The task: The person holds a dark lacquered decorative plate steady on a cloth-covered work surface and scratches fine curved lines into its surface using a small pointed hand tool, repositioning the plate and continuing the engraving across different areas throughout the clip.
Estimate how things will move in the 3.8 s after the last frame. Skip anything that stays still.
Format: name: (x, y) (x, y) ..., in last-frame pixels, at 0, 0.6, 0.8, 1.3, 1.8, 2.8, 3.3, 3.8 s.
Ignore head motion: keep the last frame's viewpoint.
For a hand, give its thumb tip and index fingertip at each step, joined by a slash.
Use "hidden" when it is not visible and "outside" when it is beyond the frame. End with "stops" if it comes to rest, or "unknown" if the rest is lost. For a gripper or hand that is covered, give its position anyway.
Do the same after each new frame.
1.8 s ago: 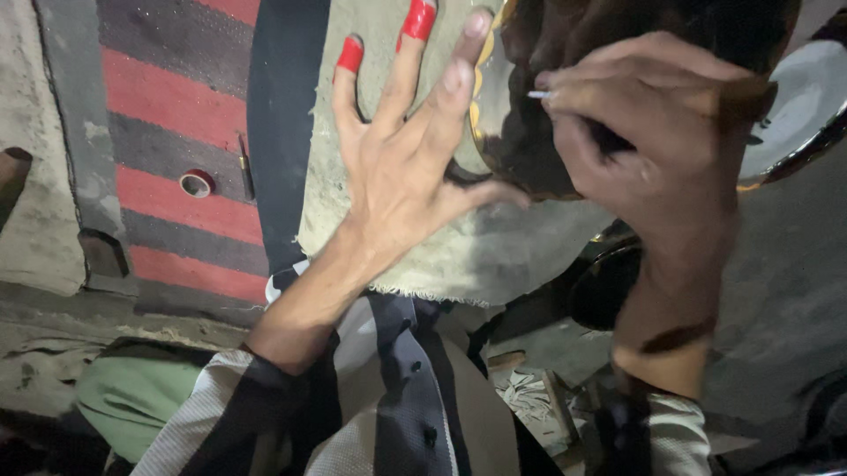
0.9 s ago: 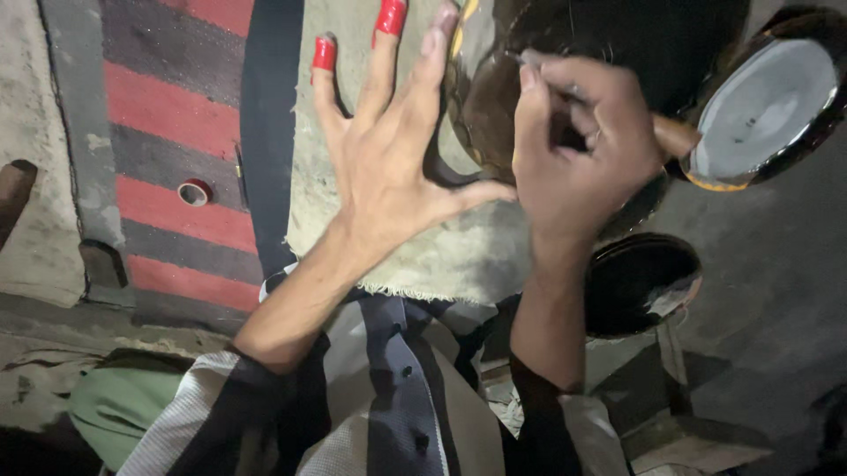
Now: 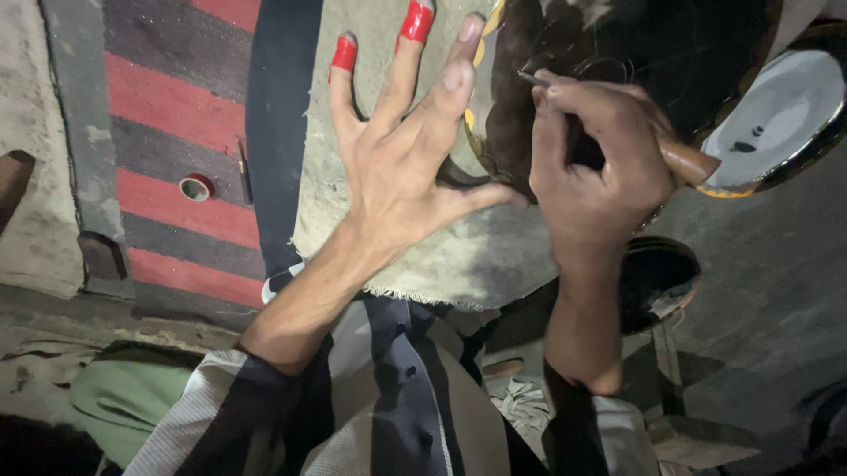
pointed engraving tool with wooden handle: (622, 123) (625, 123) (624, 134) (619, 148) (612, 160) (607, 313) (620, 361) (595, 337)
small black lacquered plate with gold scalloped rim: (622, 63) (611, 73) (607, 78) (611, 81) (628, 92) (635, 198) (412, 199) hidden
left hand: (514, 203)/(474, 33) (509, 201)/(462, 44) (517, 198)/(458, 46) (525, 195)/(465, 38) (543, 203)/(475, 3) (597, 97)/outside (289, 134)/(266, 97) unknown
right hand: (542, 88)/(549, 87) (548, 111)/(552, 113) (540, 111)/(543, 113) (536, 124)/(547, 131) (547, 139)/(562, 137) (632, 261)/(648, 288) (649, 322)/(639, 348) (622, 324)/(609, 319)

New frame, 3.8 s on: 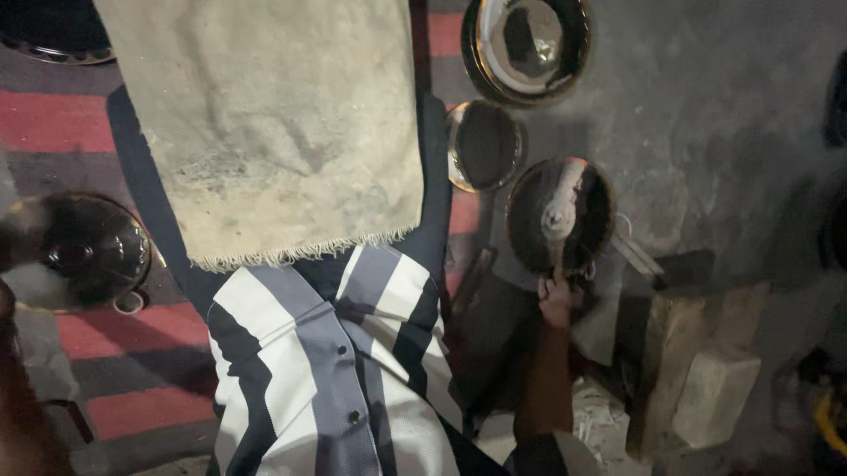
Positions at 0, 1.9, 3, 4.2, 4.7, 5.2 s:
pointed engraving tool with wooden handle: (557, 271) (478, 45) (499, 170) (382, 205) (368, 210) (365, 210)
large black lacquered plate with gold scalloped rim: hidden (328, 66) (359, 113) (348, 110) stops
right hand: (567, 244)/(559, 250) (423, 25)/(470, 46) (454, 161)/(482, 168) (344, 206)/(336, 173) (346, 207)/(329, 164) (338, 204)/(319, 170)

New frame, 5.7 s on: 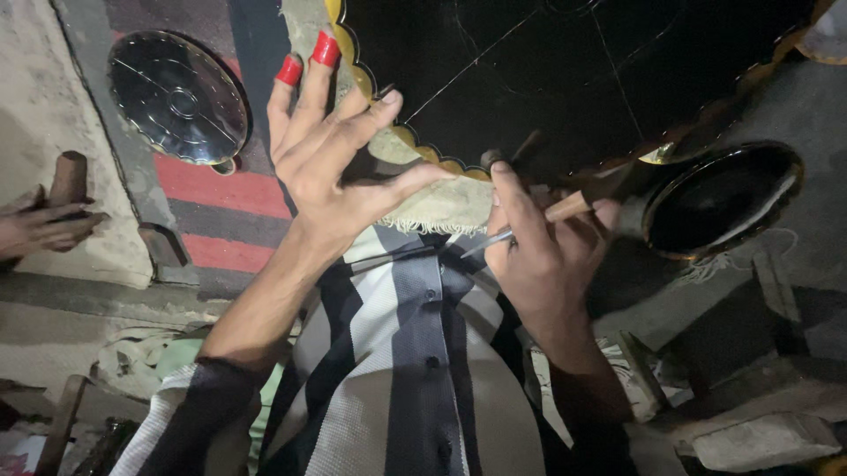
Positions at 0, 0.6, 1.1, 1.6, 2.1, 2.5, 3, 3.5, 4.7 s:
pointed engraving tool with wooden handle: (527, 226) (607, 199) (590, 158) (557, 191) (557, 184) (518, 203) (522, 214) (584, 191) (552, 167)
large black lacquered plate with gold scalloped rim: (566, 40) (551, 34) (552, 38) (569, 36) (570, 34) (569, 34) (576, 29) (580, 19) (564, 27)
left hand: (442, 167)/(393, 99) (424, 167)/(394, 163) (421, 166)/(388, 160) (472, 175)/(423, 181) (482, 183)/(454, 201) (479, 175)/(429, 207) (476, 172)/(427, 211) (446, 176)/(393, 190) (445, 161)/(395, 178)
right hand: (496, 190)/(500, 167) (544, 179)/(551, 152) (557, 134)/(573, 82) (509, 162)/(527, 128) (527, 153)/(537, 109) (499, 183)/(493, 137) (508, 182)/(477, 159) (539, 160)/(548, 123) (515, 140)/(527, 103)

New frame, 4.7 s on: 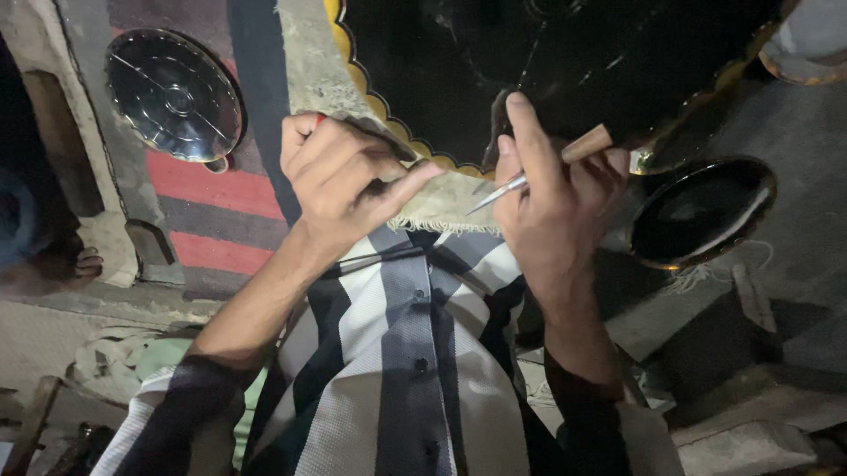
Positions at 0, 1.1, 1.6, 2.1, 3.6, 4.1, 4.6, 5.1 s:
pointed engraving tool with wooden handle: (540, 173) (520, 182) (525, 204) (660, 190) (542, 229) (632, 148) (654, 147) (620, 148)
right hand: (505, 146)/(517, 110) (495, 149)/(467, 115) (494, 182)/(474, 168) (609, 163)/(634, 176) (509, 202)/(524, 173) (565, 129)/(589, 118) (579, 122)/(610, 121) (553, 129)/(568, 129)

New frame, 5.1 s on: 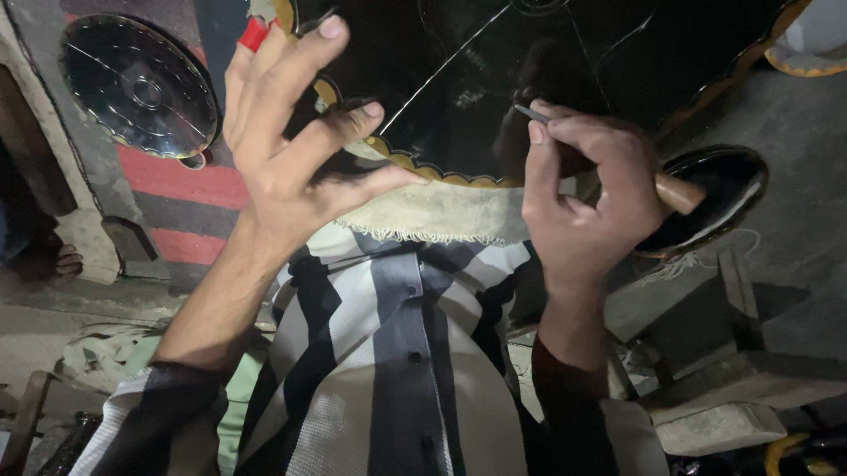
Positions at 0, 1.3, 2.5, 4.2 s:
pointed engraving tool with wooden handle: (609, 153) (604, 164) (601, 177) hidden
left hand: (412, 185)/(367, 113) (409, 183)/(358, 118) (411, 178)/(359, 109) (271, 77)/(204, 18)
right hand: (540, 131)/(556, 133) (538, 133)/(546, 139) (533, 155)/(538, 158) (425, 392)/(432, 398)

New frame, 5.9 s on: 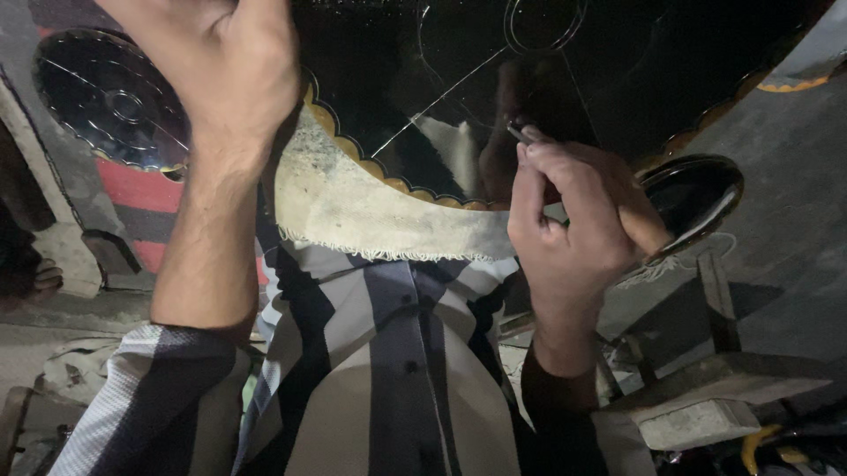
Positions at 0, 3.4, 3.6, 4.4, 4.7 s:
pointed engraving tool with wooden handle: (589, 185) (621, 241) (664, 233) (590, 188) (590, 185)
left hand: outside outside/(261, 19) unknown
right hand: (528, 145)/(533, 148) (572, 210)/(593, 213) (606, 190)/(627, 192) (531, 143)/(540, 148) (532, 149)/(536, 153)

